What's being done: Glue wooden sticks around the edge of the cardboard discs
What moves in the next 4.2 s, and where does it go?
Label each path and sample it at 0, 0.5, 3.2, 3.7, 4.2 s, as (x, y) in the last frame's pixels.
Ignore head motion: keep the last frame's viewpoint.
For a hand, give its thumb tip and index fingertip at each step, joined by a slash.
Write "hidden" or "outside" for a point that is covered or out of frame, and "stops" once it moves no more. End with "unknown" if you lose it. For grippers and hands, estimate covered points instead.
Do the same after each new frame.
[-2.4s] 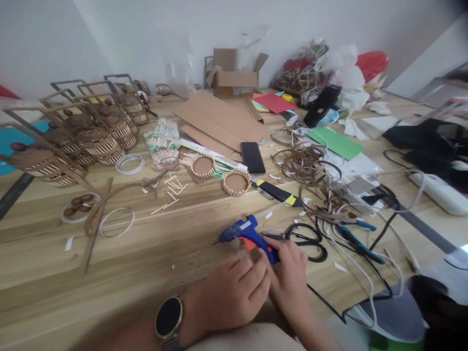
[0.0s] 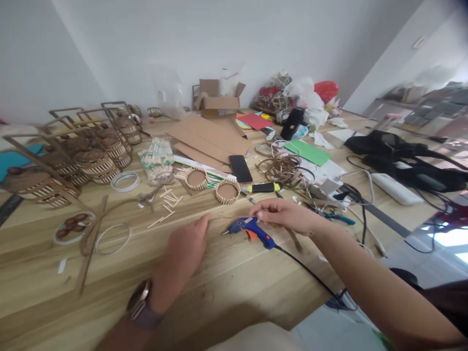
brown paper strip: (282, 222) (255, 232) hidden hidden (251, 239)
thin white tape roll: (113, 239) (113, 239) (113, 239) (160, 234) (210, 241)
right hand: (253, 215)/(249, 219) (265, 230)/(265, 235) unknown

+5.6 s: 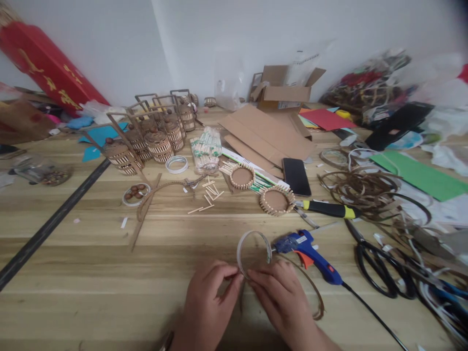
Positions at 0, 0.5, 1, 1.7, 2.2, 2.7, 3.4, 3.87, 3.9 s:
brown paper strip: (303, 273) (291, 267) (283, 263) (293, 313) (329, 338) (321, 338) outside stops
thin white tape roll: (254, 254) (279, 258) (329, 328) outside (263, 315) (257, 319) stops
left hand: (234, 271)/(241, 278) (249, 302)/(253, 298) (232, 286)/(239, 294) (225, 321)/(232, 301) (240, 344)/(236, 302) (237, 342)/(236, 304) (235, 341)/(234, 308) stops
right hand: (255, 280)/(247, 275) (287, 283)/(275, 288) (334, 291)/(327, 295) (349, 332)/outside (239, 291)/(252, 302) (236, 287)/(243, 298) (237, 286)/(243, 298) stops

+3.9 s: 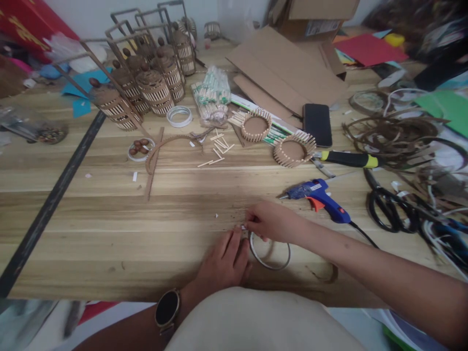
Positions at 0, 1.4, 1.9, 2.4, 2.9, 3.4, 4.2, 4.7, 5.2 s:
brown paper strip: (326, 270) (320, 249) (321, 248) (324, 249) (274, 238) (272, 232) stops
thin white tape roll: (269, 249) (314, 250) (314, 249) (313, 249) (286, 254) (304, 247) (325, 245) (324, 245) (332, 247)
left hand: (248, 260)/(246, 240) (248, 244)/(248, 231) (249, 243)/(249, 230) (248, 243)/(249, 230) (249, 249)/(255, 237) (250, 248)/(253, 237) (251, 246)/(257, 235) (250, 246)/(257, 235) (245, 244)/(254, 236)
right hand: (250, 225)/(257, 236) (279, 229)/(289, 237) (280, 228)/(291, 240) (283, 229)/(293, 240) (261, 232)/(272, 246) (275, 232)/(285, 240) (293, 230)/(301, 238) (297, 228)/(302, 237) (303, 225)/(309, 240)

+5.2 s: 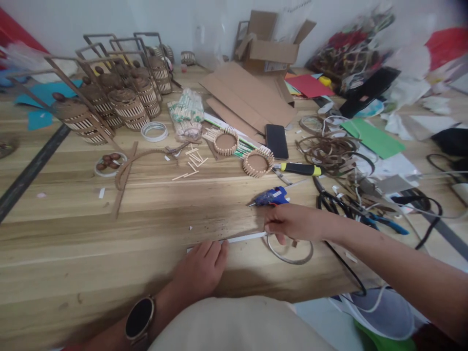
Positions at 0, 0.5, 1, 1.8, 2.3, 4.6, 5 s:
brown paper strip: (243, 238) (243, 238) (242, 240) (234, 217) (219, 223) (262, 201) (273, 129)
thin white tape roll: (290, 245) (287, 244) (283, 243) (260, 226) (248, 233) (154, 128) (154, 128)
left hand: (218, 253)/(227, 244) (216, 252)/(226, 245) (218, 252)/(223, 249) (235, 239)/(237, 247) (228, 239)/(227, 249) (228, 200)/(236, 198) (240, 137)/(241, 139)
right hand: (267, 228)/(273, 241) (269, 232)/(275, 242) (263, 235)/(262, 242) (250, 246)/(244, 248) (250, 256)/(233, 259) (299, 194)/(293, 200) (297, 141)/(292, 148)

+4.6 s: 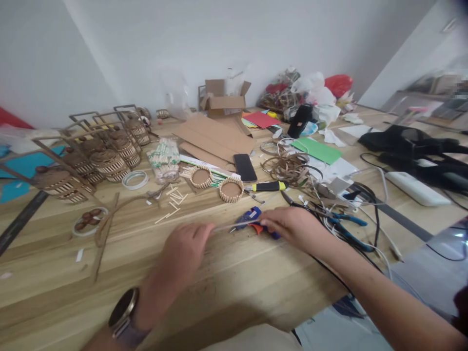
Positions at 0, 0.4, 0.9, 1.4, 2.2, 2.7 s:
brown paper strip: (235, 225) (235, 162) (237, 174) (239, 179) (241, 187) hidden
cardboard disc ringed with wooden sticks: (231, 189) (231, 189) (231, 189) (231, 189) (234, 192) (202, 213)
left hand: (206, 232)/(214, 228) (209, 174)/(212, 174) (216, 175)/(216, 179) (216, 181)/(221, 177) (226, 198)/(224, 199) (194, 226)/(192, 226)
right hand: (263, 212)/(262, 218) (256, 167)/(255, 173) (256, 175)/(257, 182) (255, 179)/(255, 185) (251, 192)/(253, 197) unknown

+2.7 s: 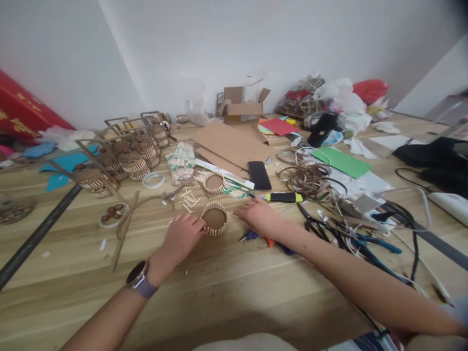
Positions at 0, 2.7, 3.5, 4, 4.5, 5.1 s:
thicker white tape roll: (154, 180) (211, 239) (214, 275) (217, 276) (217, 280) (219, 279)
left hand: (205, 231)/(203, 230) (196, 252)/(196, 254) (185, 258)/(202, 296) (201, 290)/(221, 282) (208, 270)/(209, 300) (188, 265)/(193, 269)

